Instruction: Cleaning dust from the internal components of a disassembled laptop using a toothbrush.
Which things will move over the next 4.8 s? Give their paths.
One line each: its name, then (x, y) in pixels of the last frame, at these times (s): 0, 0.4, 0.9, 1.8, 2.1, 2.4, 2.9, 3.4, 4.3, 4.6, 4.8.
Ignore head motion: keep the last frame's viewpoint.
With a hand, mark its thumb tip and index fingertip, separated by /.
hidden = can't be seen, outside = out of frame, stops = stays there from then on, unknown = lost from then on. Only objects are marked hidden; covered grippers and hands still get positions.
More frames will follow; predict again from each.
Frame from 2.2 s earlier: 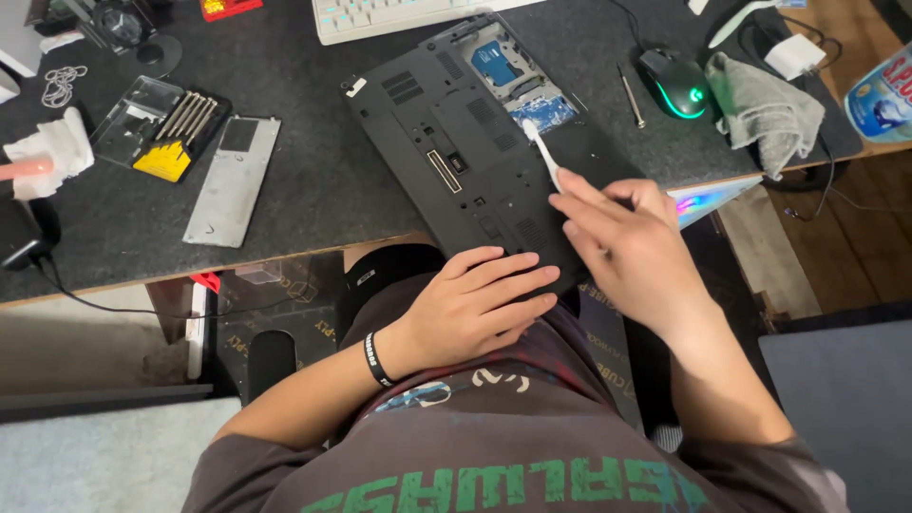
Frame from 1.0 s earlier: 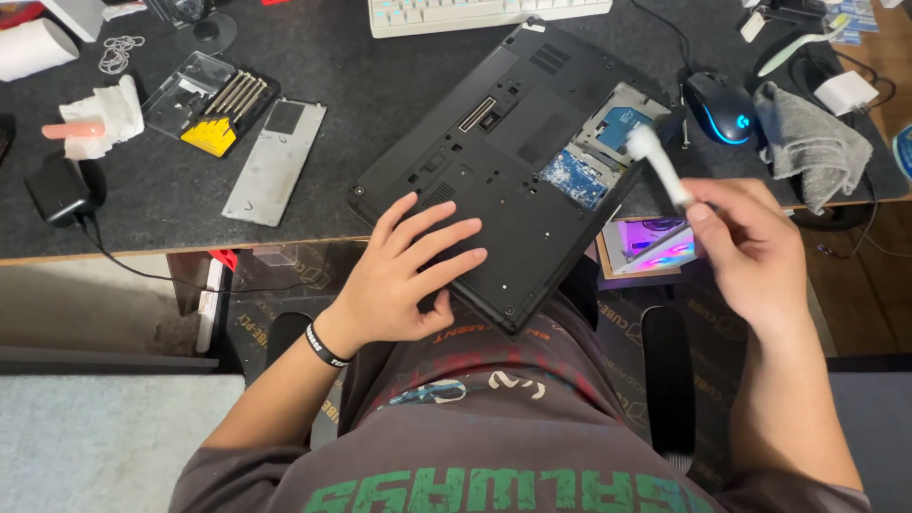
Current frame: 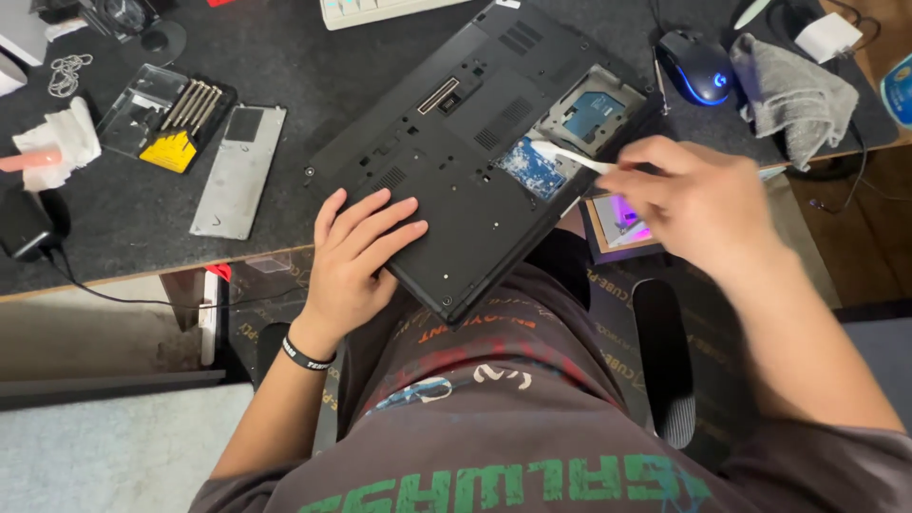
white and pink toothbrush: (598, 167) (603, 174) (592, 168) (580, 175) (583, 174) (607, 189) (589, 204) (574, 189) (577, 138) (581, 138) (595, 142)
left hand: (393, 252)/(422, 225) (400, 250)/(422, 226) (388, 257)/(421, 227) (375, 248)/(407, 218) (375, 249)/(408, 219) (376, 250)/(407, 218) (377, 246)/(409, 218) (380, 247)/(410, 217) stops
right hand: (636, 181)/(610, 177) (645, 188)/(622, 180) (629, 188)/(609, 175) (623, 195)/(594, 179) (620, 191)/(602, 180) (623, 212)/(617, 157) (618, 220)/(591, 199) (600, 205)/(574, 187) (605, 127)/(587, 123) (617, 126)/(593, 122) (630, 134)/(597, 130)

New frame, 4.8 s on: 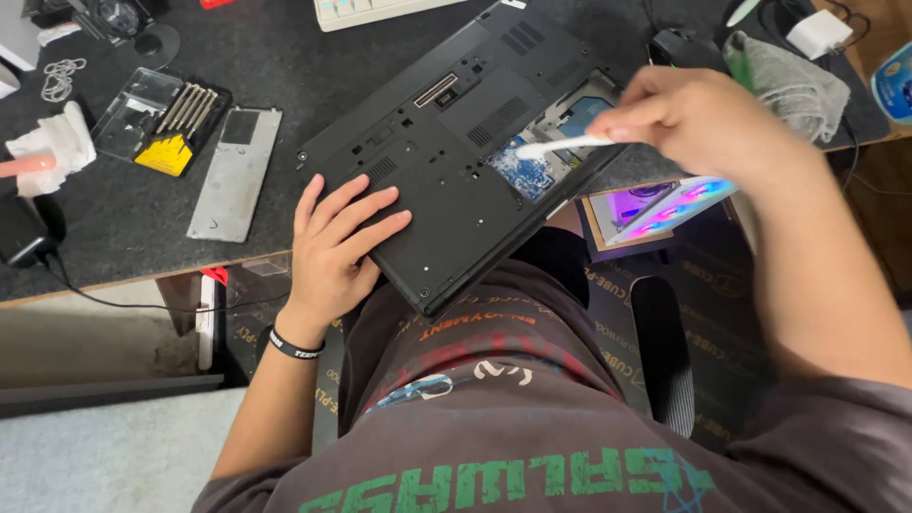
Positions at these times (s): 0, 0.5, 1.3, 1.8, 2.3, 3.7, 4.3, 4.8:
black laptop: (477, 150) (474, 149) (473, 149) (474, 151) (476, 147) (460, 160) stops
white and pink toothbrush: (590, 140) (592, 159) (583, 171) (597, 200) (562, 207) (592, 159) (556, 118) (545, 135)
left hand: (380, 241)/(407, 217) (373, 244)/(406, 217) (376, 244)/(406, 217) (370, 245)/(403, 216) (368, 247)/(404, 216) (339, 246)/(378, 211) (349, 250)/(374, 207) (354, 246)/(374, 206)
right hand: (625, 131)/(592, 127) (624, 156)/(597, 144) (631, 178)/(589, 165) (646, 215)/(604, 196) (589, 219)/(575, 203) (610, 177)/(610, 146) (588, 117)/(561, 106) (563, 132)/(549, 128)

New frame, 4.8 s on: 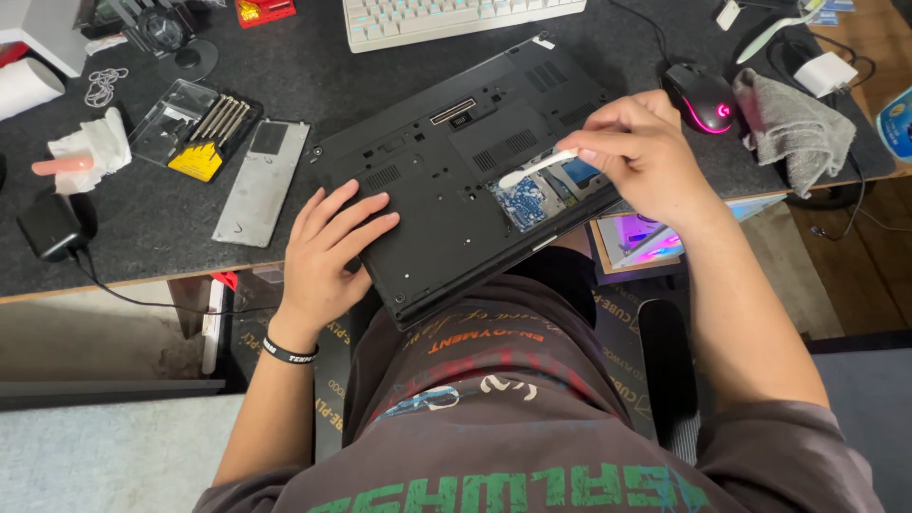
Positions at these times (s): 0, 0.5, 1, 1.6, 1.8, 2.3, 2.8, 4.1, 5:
white and pink toothbrush: (561, 157) (562, 155) (566, 168) (568, 177) (566, 165) (585, 187) (578, 190) (586, 209) (556, 195)
left hand: (373, 255)/(395, 217) (374, 254)/(396, 216) (372, 253)/(396, 216) (380, 252)/(396, 218) (378, 251)/(396, 218) (393, 240)/(396, 215) stops
right hand: (579, 155)/(565, 151) (574, 157)/(575, 142) (579, 168)/(574, 150) (578, 175)/(578, 163) (572, 166)/(573, 157) (595, 188)/(597, 175) (584, 188)/(585, 179) (592, 205)/(598, 202) (562, 196)/(563, 196)

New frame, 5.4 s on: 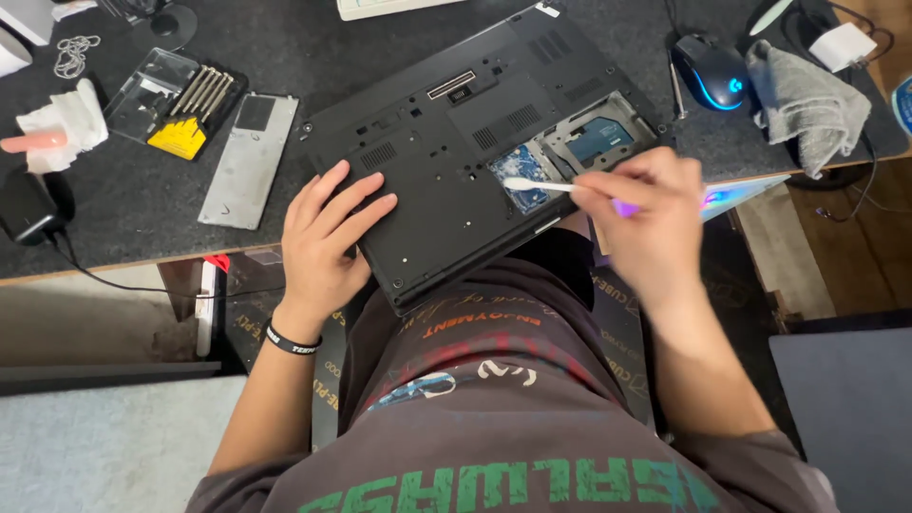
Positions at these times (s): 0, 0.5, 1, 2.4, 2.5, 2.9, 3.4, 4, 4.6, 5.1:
white and pink toothbrush: (570, 188) (556, 135) (569, 155) (597, 171) (576, 168) (580, 193) (567, 137) (560, 147) (579, 157) (575, 198)
left hand: (395, 223)/(396, 198) (382, 230)/(395, 199) (389, 230)/(394, 199) (499, 329)/(468, 265) (499, 327)/(468, 265) (491, 325)/(465, 267) (403, 292)/(385, 243) (383, 269)/(370, 223) (383, 263)/(356, 209) (388, 263)/(352, 208)
right hand: (575, 188)/(581, 181) (560, 141)/(561, 125) (572, 156)/(582, 148) (602, 171)/(611, 173) (585, 165)/(589, 171) (585, 194)/(589, 195) (574, 144)/(574, 127) (567, 148)/(566, 139) (579, 158)/(585, 150) (575, 196)/(579, 200)

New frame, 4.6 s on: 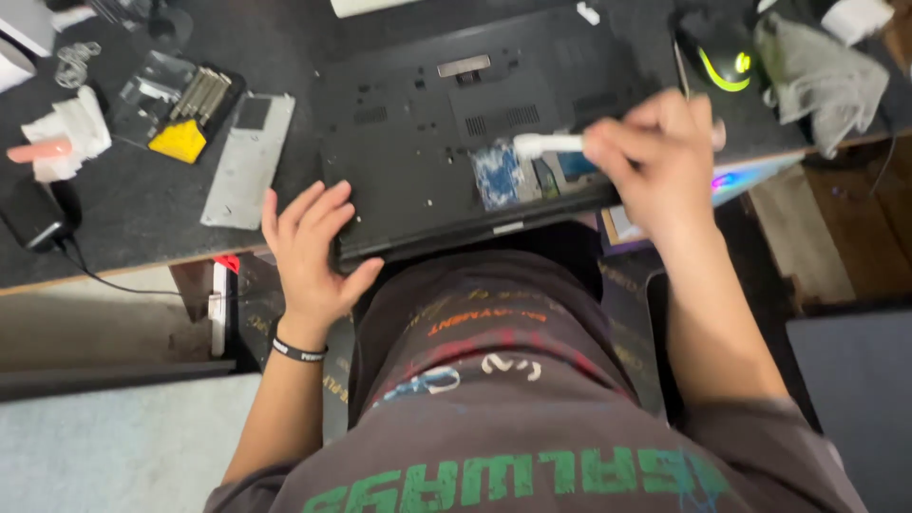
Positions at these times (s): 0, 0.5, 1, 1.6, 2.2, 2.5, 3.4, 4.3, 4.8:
white and pink toothbrush: (581, 143) (579, 186) (582, 195) (557, 221) (566, 261) (603, 205) (540, 217) (531, 214) (574, 206)
left hand: (386, 258)/(357, 205) (391, 258)/(353, 204) (518, 306)/(529, 259) (574, 259)/(588, 225) (563, 284)/(578, 250) (534, 281)/(548, 228) (377, 241)/(371, 206) stops
right hand: (581, 144)/(587, 136) (579, 183)/(583, 187) (611, 220)/(599, 170) (548, 333)/(574, 239) (524, 326)/(553, 255) (591, 267)/(607, 250) (563, 247)/(533, 239) (542, 251)/(520, 234) (591, 231)/(585, 212)

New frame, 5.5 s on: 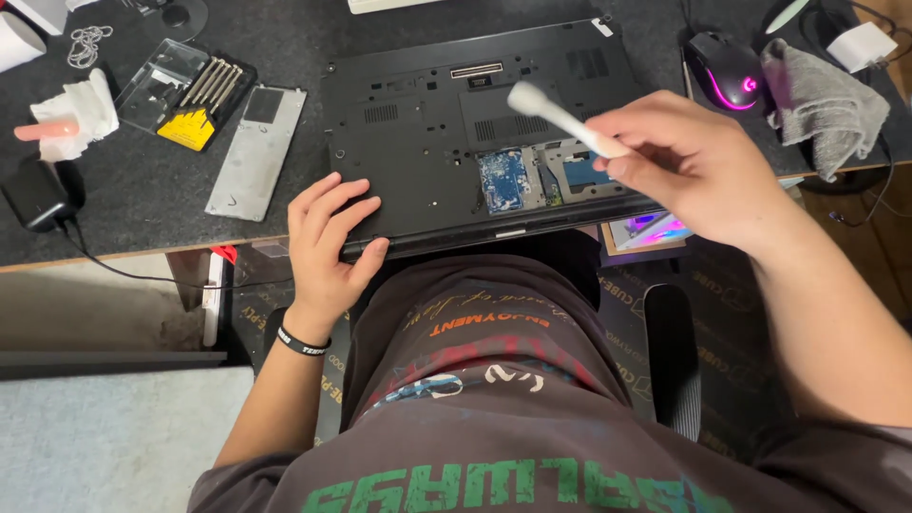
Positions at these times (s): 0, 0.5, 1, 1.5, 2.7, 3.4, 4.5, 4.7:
white and pink toothbrush: (604, 145) (572, 148) (580, 163) (577, 181) (575, 193) (594, 169) (588, 155) (588, 171)
left hand: (389, 237)/(377, 204) (389, 237)/(377, 204) (424, 268)/(423, 242) (515, 405)/(520, 410) (430, 259)/(419, 208) (502, 311)/(526, 287) (399, 258)/(405, 237) (401, 258)/(405, 238)
right hand: (614, 171)/(594, 133) (594, 154)/(570, 144) (601, 168)/(582, 156) (602, 188)/(583, 173) (604, 198)/(585, 190) (614, 186)/(609, 174) (608, 162)/(589, 145) (609, 177)/(591, 161)

